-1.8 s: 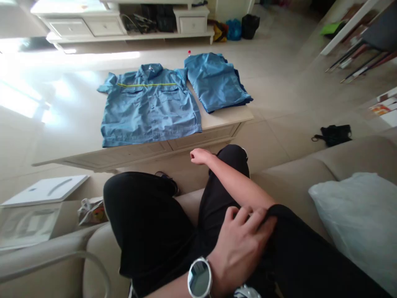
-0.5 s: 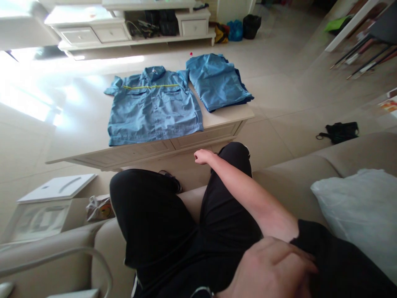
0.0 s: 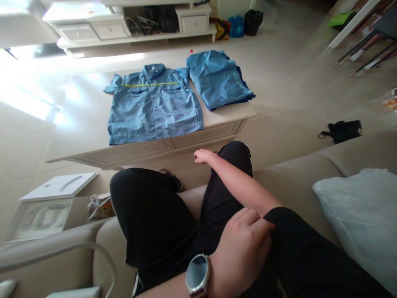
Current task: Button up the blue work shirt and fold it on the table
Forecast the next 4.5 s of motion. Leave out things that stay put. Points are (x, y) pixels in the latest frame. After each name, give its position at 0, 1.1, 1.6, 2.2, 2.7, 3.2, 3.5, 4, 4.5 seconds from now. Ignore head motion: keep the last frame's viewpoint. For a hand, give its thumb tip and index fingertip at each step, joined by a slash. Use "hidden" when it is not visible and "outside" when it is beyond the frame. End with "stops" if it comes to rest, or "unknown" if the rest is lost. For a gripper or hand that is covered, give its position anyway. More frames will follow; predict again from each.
left hand: (265, 232)/(272, 230) (198, 187)/(205, 194) (240, 168)/(239, 169) (150, 128)/(152, 135) (146, 127)/(148, 137) (155, 127)/(159, 138) (154, 115)/(157, 118) (153, 110)/(156, 117) (155, 114)/(156, 121)
right hand: (197, 162)/(195, 161) outside unknown

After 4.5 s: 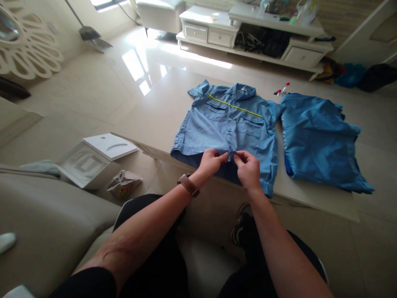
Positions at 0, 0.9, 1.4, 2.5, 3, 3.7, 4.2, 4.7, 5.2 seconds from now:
blue work shirt with yellow stripe: (230, 130) (229, 132) (227, 137) stops
left hand: (230, 153)/(226, 161) (216, 170)/(211, 178) (221, 164)/(219, 154) (223, 162)/(226, 165) (225, 165)/(224, 171) (220, 161)/(224, 159) (219, 160)/(226, 159) (220, 163)/(224, 165) (220, 163)/(222, 167)
right hand: (233, 153)/(231, 155) (246, 154)/(247, 156) (236, 157)/(239, 160) (234, 156)/(234, 161) (233, 160)/(235, 164) (225, 163)/(225, 164) (229, 160)/(229, 163) (230, 161)/(233, 167) (230, 162)/(234, 166)

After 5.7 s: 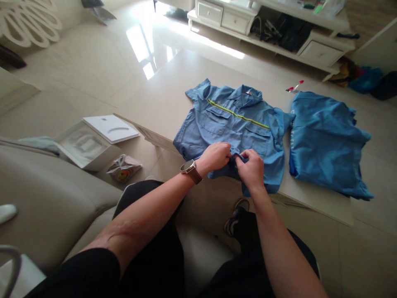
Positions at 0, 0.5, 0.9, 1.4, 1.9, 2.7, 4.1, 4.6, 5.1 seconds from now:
blue work shirt with yellow stripe: (234, 133) (235, 134) (235, 136) (234, 135) (233, 136) (236, 136) (234, 141) (232, 142) (231, 143)
left hand: (226, 156)/(226, 161) (228, 159)/(228, 164) (227, 162)/(228, 166) (236, 160)/(231, 164) (233, 161)/(231, 166) (235, 154)/(238, 158) (232, 170)/(230, 174) (239, 164)/(231, 157) (233, 152)/(237, 153)
right hand: (237, 155)/(240, 161) (237, 156)/(241, 162) (235, 159)/(240, 164) (239, 155)/(245, 162) (239, 156)/(242, 161) (243, 156)/(248, 161) (235, 163)/(234, 158) (243, 159)/(238, 153) (238, 151)/(242, 150)

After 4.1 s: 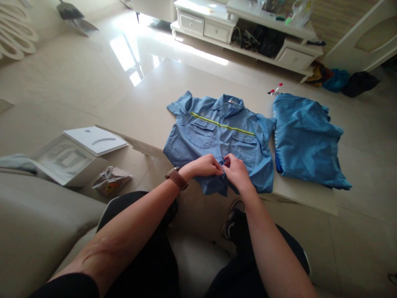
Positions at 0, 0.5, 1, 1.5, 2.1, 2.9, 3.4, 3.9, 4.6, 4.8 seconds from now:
blue work shirt with yellow stripe: (220, 144) (218, 145) (217, 147) (217, 148) (217, 150) (216, 152) (216, 153) stops
left hand: (220, 174)/(219, 178) (227, 167)/(219, 161) (220, 156)/(224, 156) (221, 155)/(224, 158) (215, 164)/(214, 164) (216, 157)/(218, 157) (217, 160)/(221, 160) (219, 161)/(222, 160) (221, 166)/(226, 166) (214, 168)/(219, 167)
right hand: (224, 166)/(222, 161) (230, 161)/(225, 156) (223, 155)/(228, 153) (226, 155)/(226, 155) (224, 159)/(225, 162) (224, 156)/(227, 152) (221, 160)/(223, 160) (226, 160)/(225, 160) (235, 156)/(233, 156) (236, 155)/(236, 156)

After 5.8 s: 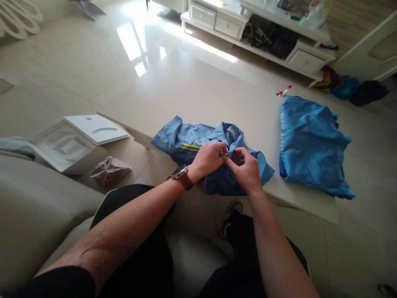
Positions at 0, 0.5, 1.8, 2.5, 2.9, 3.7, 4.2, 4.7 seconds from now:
blue work shirt with yellow stripe: (217, 157) (217, 158) (218, 158) (220, 160) (220, 160) (224, 161) (226, 161) (219, 162)
left hand: (221, 156)/(225, 156) (222, 155)/(228, 154) (223, 160)/(227, 160) (223, 160)/(228, 161) (224, 158)/(226, 161) (229, 156)/(234, 156) (228, 148)/(232, 148) (203, 149)/(204, 142)
right hand: (224, 156)/(231, 153) (232, 156)/(231, 158) (232, 155)/(231, 157) (233, 156)/(233, 156) (229, 152)/(232, 158) (234, 150)/(236, 157) (237, 153)/(239, 158) (246, 160)/(245, 159)

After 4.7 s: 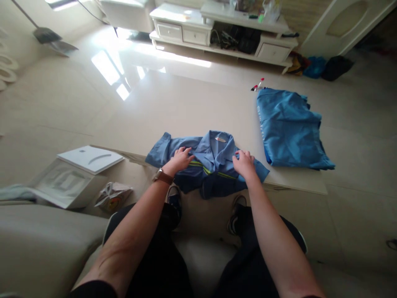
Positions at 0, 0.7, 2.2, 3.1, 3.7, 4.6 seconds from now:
blue work shirt with yellow stripe: (210, 164) (204, 178) (207, 130) (207, 128) stops
left hand: (193, 156)/(192, 150) (164, 153)/(166, 153) (191, 169)/(195, 157) (193, 167)/(193, 159) (200, 149)/(205, 148) (210, 154)/(209, 149)
right hand: (233, 157)/(233, 156) (251, 179)/(246, 178) (220, 167)/(225, 162) (234, 158)/(236, 146) (236, 152)/(246, 144) (221, 149)/(228, 143)

